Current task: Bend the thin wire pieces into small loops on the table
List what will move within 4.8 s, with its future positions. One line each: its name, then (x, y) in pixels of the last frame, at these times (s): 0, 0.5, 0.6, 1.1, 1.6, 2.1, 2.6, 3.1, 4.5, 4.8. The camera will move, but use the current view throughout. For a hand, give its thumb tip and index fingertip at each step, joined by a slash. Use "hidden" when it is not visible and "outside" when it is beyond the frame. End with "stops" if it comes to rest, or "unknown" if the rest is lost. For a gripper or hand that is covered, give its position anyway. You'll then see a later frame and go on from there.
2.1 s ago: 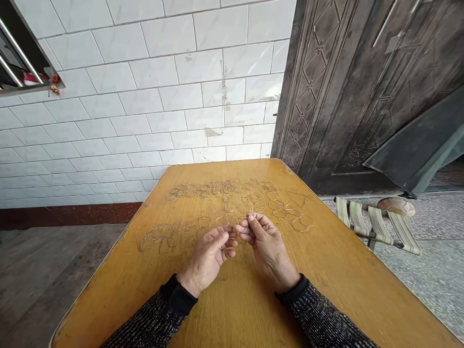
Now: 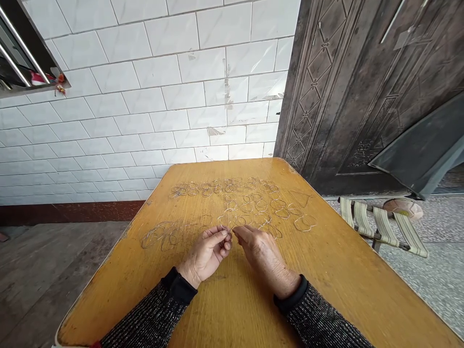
thin curved wire piece: (230, 224) (229, 231) (229, 231) (225, 238) (227, 244) (230, 239) (232, 238) (229, 241) (227, 240) (226, 238)
left hand: (230, 234)/(227, 234) (231, 231)/(227, 237) (230, 230)/(228, 236) (225, 227)/(223, 234) (225, 229)/(219, 236) (231, 234)/(227, 236) (228, 234)/(232, 234) (218, 228)/(222, 227) (214, 232)/(216, 231) (213, 231)/(215, 231)
right hand: (244, 236)/(237, 244) (238, 238)/(233, 245) (235, 237)/(229, 241) (226, 241)/(232, 253) (230, 245)/(236, 252) (229, 231)/(233, 240) (231, 231)/(238, 240) (230, 239)/(234, 245) (225, 238)/(231, 243) (224, 239)/(228, 243)

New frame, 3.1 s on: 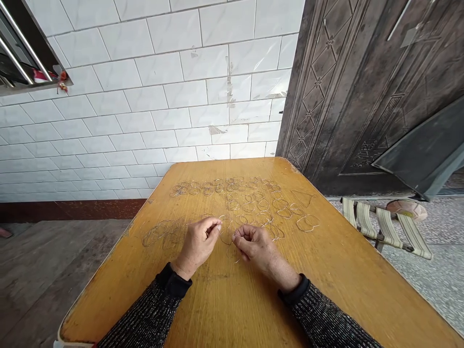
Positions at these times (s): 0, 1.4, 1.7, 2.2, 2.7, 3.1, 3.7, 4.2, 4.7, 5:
left hand: (220, 227)/(224, 226) (216, 231)/(218, 230) (215, 230)/(217, 230) (221, 230)/(221, 230) (224, 225)/(224, 233) (225, 226)/(222, 234) (224, 225)/(221, 229) (228, 230)/(223, 233) stops
right hand: (231, 238)/(236, 244) (226, 237)/(232, 242) (226, 239)/(230, 242) (230, 237)/(238, 244) (235, 238)/(242, 244) (234, 240)/(241, 246) (233, 228)/(239, 242) (232, 232)/(236, 241) (230, 233)/(234, 243) (227, 235)/(234, 244)

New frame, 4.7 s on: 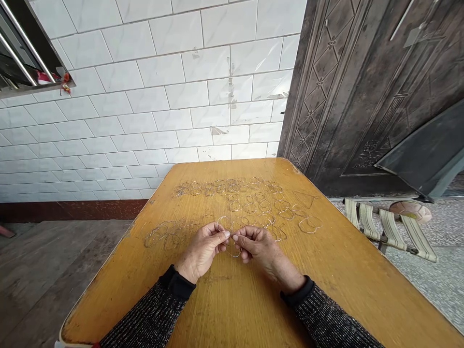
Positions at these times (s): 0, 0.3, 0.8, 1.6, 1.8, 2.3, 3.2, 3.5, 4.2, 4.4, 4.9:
thin curved wire piece: (232, 238) (232, 240) (236, 246) (247, 250) (242, 240) (227, 246) (232, 237) (231, 238) (232, 233) stops
small thin wire loop: hidden hidden hidden hidden hidden hidden (221, 225) (221, 225) (210, 223) (211, 223) hidden
left hand: (231, 233)/(224, 235) (232, 234)/(225, 236) (238, 247)/(231, 246) (248, 259)/(244, 241) (242, 247)/(238, 242) (227, 232)/(220, 226) (224, 227)/(215, 216) (224, 229)/(216, 216) (207, 226)/(208, 217) (205, 224)/(208, 218) (222, 245)/(218, 223)
right hand: (232, 234)/(236, 244) (230, 237)/(236, 246) (238, 227)/(236, 226) (240, 230)/(248, 242) (243, 221)/(245, 235) (226, 247)/(230, 248) (231, 235)/(239, 242) (231, 236)/(237, 241) (236, 230)/(240, 239) (237, 231)/(240, 239) (234, 234)/(237, 241)

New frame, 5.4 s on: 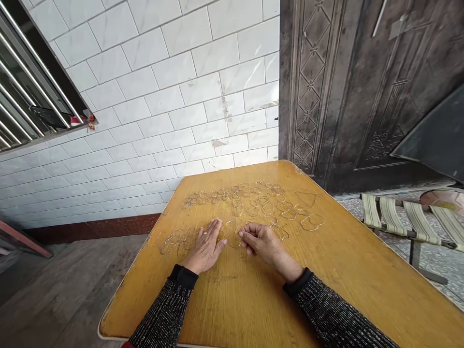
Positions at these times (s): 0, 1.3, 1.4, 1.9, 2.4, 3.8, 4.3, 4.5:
thin curved wire piece: (233, 235) (234, 238) (234, 238) (234, 239) (232, 239) (223, 263) (229, 244) (227, 245)
left hand: (226, 241)/(222, 222) (177, 230)/(182, 227) (175, 229)/(180, 226) (173, 241)/(185, 227) (181, 252)/(187, 255) (210, 253)/(211, 259) (185, 252)/(189, 251) (194, 278)/(202, 275)
right hand: (239, 234)/(242, 241) (238, 237)/(242, 245) (238, 237)/(242, 245) (237, 238)/(242, 246) (237, 239)/(242, 247) (224, 254)/(228, 258) (232, 239)/(240, 250) (232, 241)/(239, 252)

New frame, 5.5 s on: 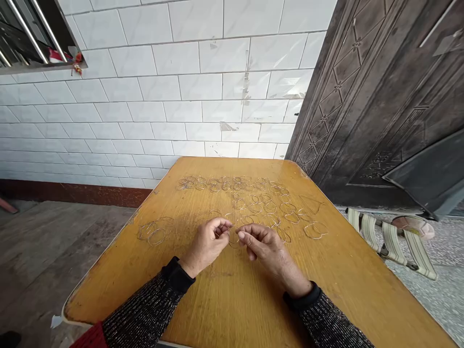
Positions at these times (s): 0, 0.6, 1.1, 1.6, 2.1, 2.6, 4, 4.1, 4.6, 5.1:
thin curved wire piece: (233, 234) (239, 222) (237, 233) (235, 224) (240, 225) (235, 225) (239, 212) (240, 210) (252, 234) (254, 234)
left hand: (230, 234)/(233, 229) (235, 235)/(233, 232) (236, 232)/(234, 235) (226, 222)/(226, 224) (235, 228)/(238, 234) (217, 214)/(218, 214) (229, 223)/(230, 221) (228, 222)/(229, 220) (236, 230)/(241, 230) (238, 233)/(243, 232)
right hand: (240, 232)/(241, 242) (246, 223)/(247, 232) (241, 236)/(239, 244) (248, 230)/(242, 231) (245, 232)/(246, 238) (256, 218)/(253, 223) (251, 223)/(247, 227) (249, 225)/(245, 230) (242, 233)/(244, 242) (241, 232)/(243, 239)

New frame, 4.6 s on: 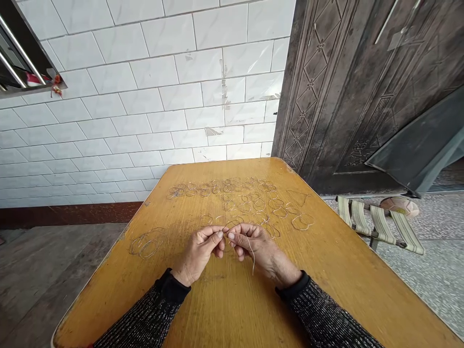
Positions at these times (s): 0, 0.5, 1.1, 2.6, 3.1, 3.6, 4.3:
thin curved wire piece: (239, 234) (241, 234) (225, 231) (225, 230) (225, 228) (225, 226) (225, 221)
left hand: (224, 233)/(230, 231) (226, 235)/(231, 234) (218, 230)/(217, 238) (216, 228)/(222, 240) (225, 231)/(223, 232) (222, 229)/(221, 230) (222, 228)/(219, 234)
right hand: (229, 234)/(232, 243) (227, 234)/(232, 241) (235, 237)/(227, 224) (241, 236)/(226, 232) (236, 233)/(224, 226) (230, 227)/(229, 229) (234, 222)/(234, 230)

